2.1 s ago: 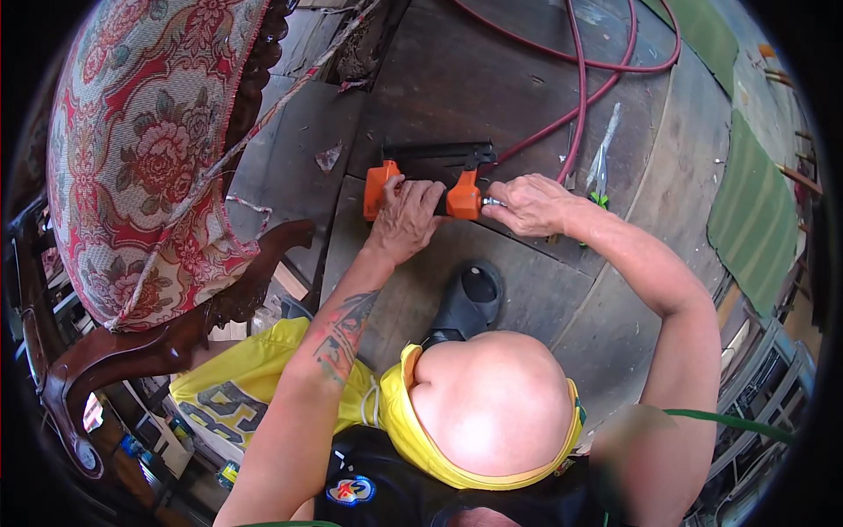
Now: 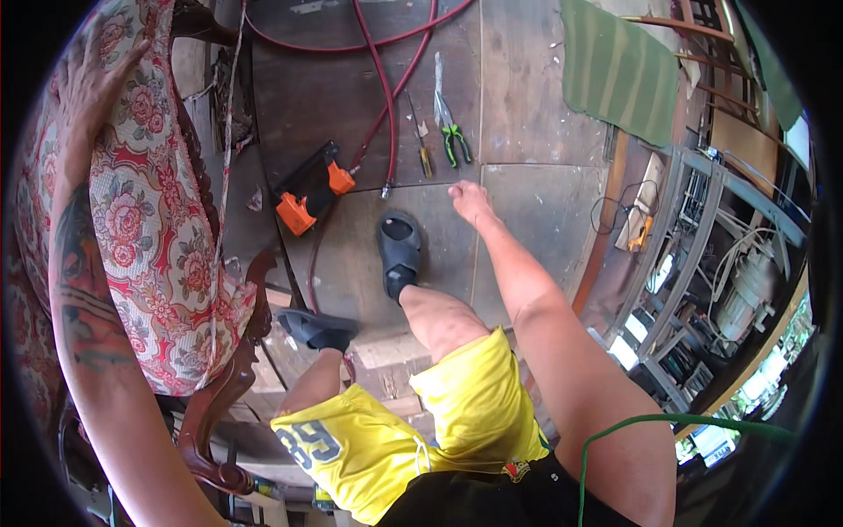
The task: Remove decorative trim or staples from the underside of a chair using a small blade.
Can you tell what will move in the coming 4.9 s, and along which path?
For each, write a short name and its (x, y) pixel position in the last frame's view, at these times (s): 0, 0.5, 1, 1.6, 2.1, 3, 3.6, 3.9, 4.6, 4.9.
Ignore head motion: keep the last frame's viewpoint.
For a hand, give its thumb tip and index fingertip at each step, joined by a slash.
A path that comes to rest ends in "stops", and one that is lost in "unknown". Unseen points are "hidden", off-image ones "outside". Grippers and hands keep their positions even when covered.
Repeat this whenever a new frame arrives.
right hand: (449, 197)/(454, 195) (484, 308)/(481, 316) (598, 320)/(590, 324) (730, 63)/(729, 85) unknown

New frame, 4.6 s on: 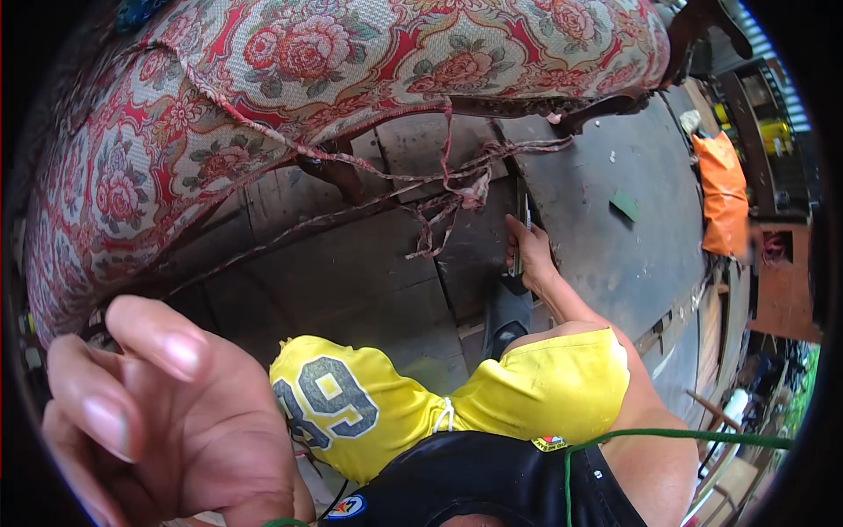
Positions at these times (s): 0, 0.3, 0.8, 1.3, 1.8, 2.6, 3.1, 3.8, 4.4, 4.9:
silver utility knife: (526, 224) (504, 223) (507, 227) (514, 243) (562, 229) (532, 121) (496, 106) (479, 101) stops
right hand: (508, 216)/(514, 229) (487, 220)/(494, 233) (491, 235)/(497, 246) (497, 255)/(504, 265) (551, 238)/(548, 248) (544, 137)/(539, 109) (540, 129)/(502, 107) (529, 123)/(485, 104) (530, 120)/(482, 101) (535, 119)/(488, 101)

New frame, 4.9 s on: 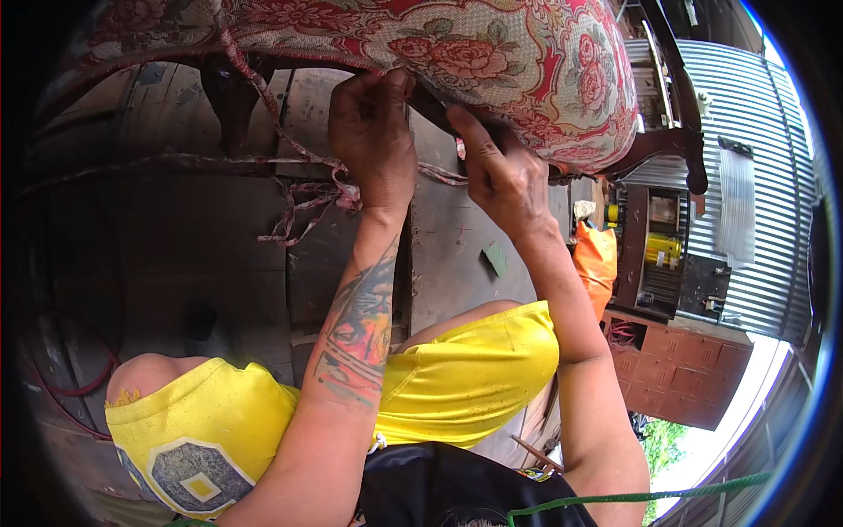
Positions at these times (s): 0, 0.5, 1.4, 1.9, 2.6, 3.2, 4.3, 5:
silver utility knife: (443, 103) (445, 101) (439, 91) (438, 88) (445, 99) (439, 101) (433, 86) (454, 120)
left hand: (397, 77)/(386, 76) (386, 72)/(383, 73) (401, 69)/(386, 72) (400, 67)/(386, 71) (397, 71)/(384, 73) (391, 64)/(376, 64) (393, 65)/(381, 66) (381, 65)/(370, 63)
right hand: (475, 149)/(449, 107) (478, 145)/(448, 110) (473, 137)/(447, 103) (472, 138)/(445, 101) (477, 145)/(450, 103) (474, 144)/(446, 109) (469, 136)/(435, 92) (488, 157)/(465, 122)

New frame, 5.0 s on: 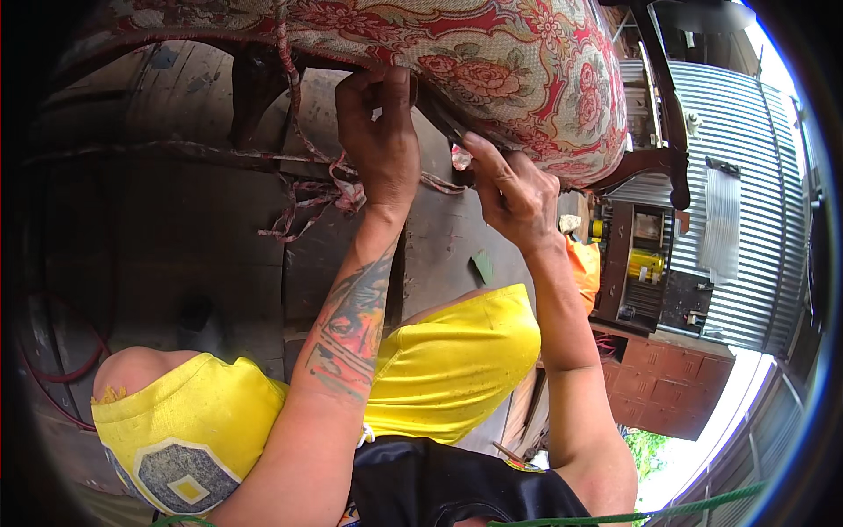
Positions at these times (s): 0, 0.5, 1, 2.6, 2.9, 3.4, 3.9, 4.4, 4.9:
silver utility knife: (457, 129) (432, 92) (432, 86) (426, 82) (421, 91) (454, 105) (473, 129) (426, 85) (417, 75)
left hand: (397, 74)/(386, 71) (396, 72)/(389, 73) (399, 71)/(391, 72) (389, 67)/(384, 68) (386, 69)/(385, 72) (385, 68)/(380, 73) (383, 64)/(382, 67) stops
right hand: (484, 165)/(467, 132) (469, 134)/(442, 102) (470, 137)/(441, 100) (463, 131)/(433, 89) (456, 139)/(422, 95) (482, 153)/(461, 111) (491, 166)/(477, 134) (463, 132)/(430, 92) (458, 124)/(421, 83)

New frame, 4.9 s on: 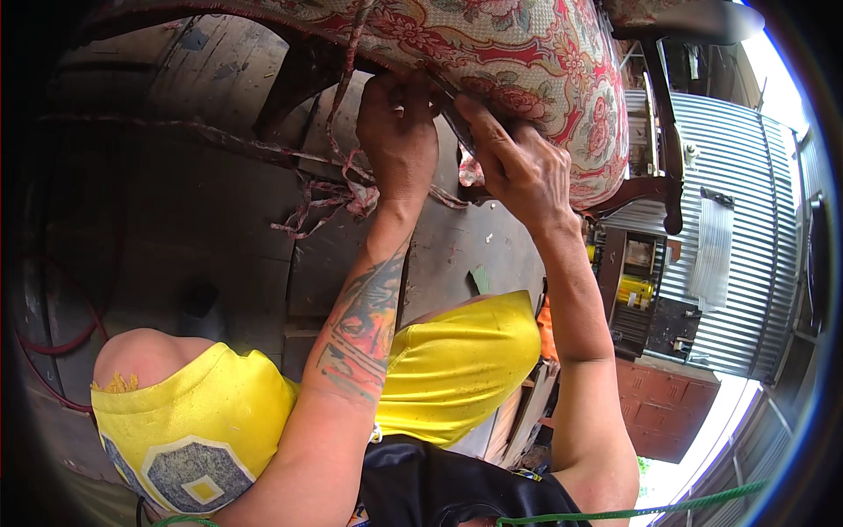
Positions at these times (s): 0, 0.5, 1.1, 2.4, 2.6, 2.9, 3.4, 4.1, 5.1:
silver utility knife: (450, 92) (443, 97) (467, 116) (444, 86) (439, 93) (453, 94) (465, 99) (431, 88) (427, 86)
left hand: (421, 74)/(415, 76) (417, 76)/(408, 80) (412, 72)/(408, 72) (415, 71)/(406, 70) (414, 71)/(402, 71) (414, 69)/(410, 72) (409, 63)/(399, 66) (403, 72)/(393, 70) (402, 68)/(394, 71)
right hand: (482, 141)/(456, 101) (476, 153)/(448, 106) (493, 160)/(472, 118) (484, 137)/(453, 91) (480, 146)/(447, 95) (486, 145)/(457, 98) (499, 144)/(478, 108) (474, 127)/(437, 88) (481, 136)/(436, 88)

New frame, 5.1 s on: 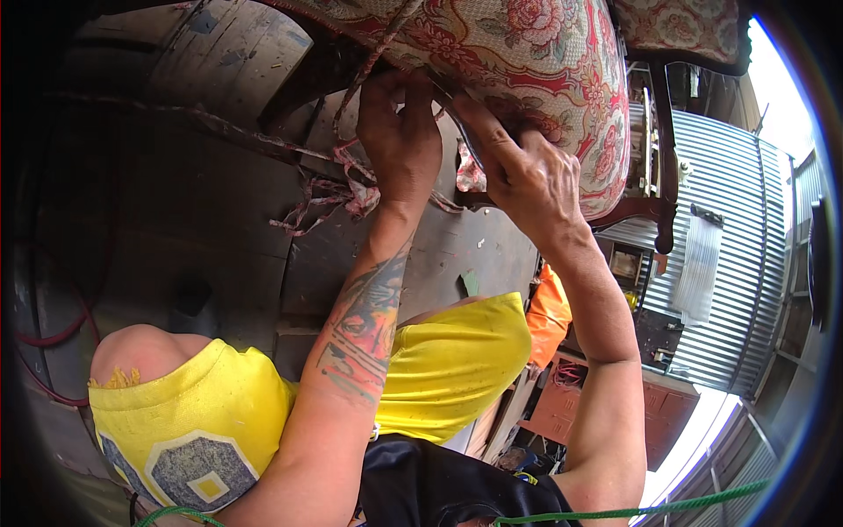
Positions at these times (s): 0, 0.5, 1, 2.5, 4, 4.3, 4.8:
silver utility knife: (445, 95) (497, 130) (446, 96) (442, 93) (518, 160) (485, 196) (469, 198)
left hand: (422, 74)/(412, 75) (420, 77)/(413, 75) (407, 72)/(410, 70) (412, 72)/(415, 73) (396, 52)/(382, 49) (330, 64)/(325, 55) outside
right hand: (492, 150)/(455, 99) (517, 176)/(502, 135) (490, 141)/(456, 97) (495, 139)/(452, 91) (511, 187)/(526, 157) (479, 212)/(498, 192) (464, 216)/(475, 203)

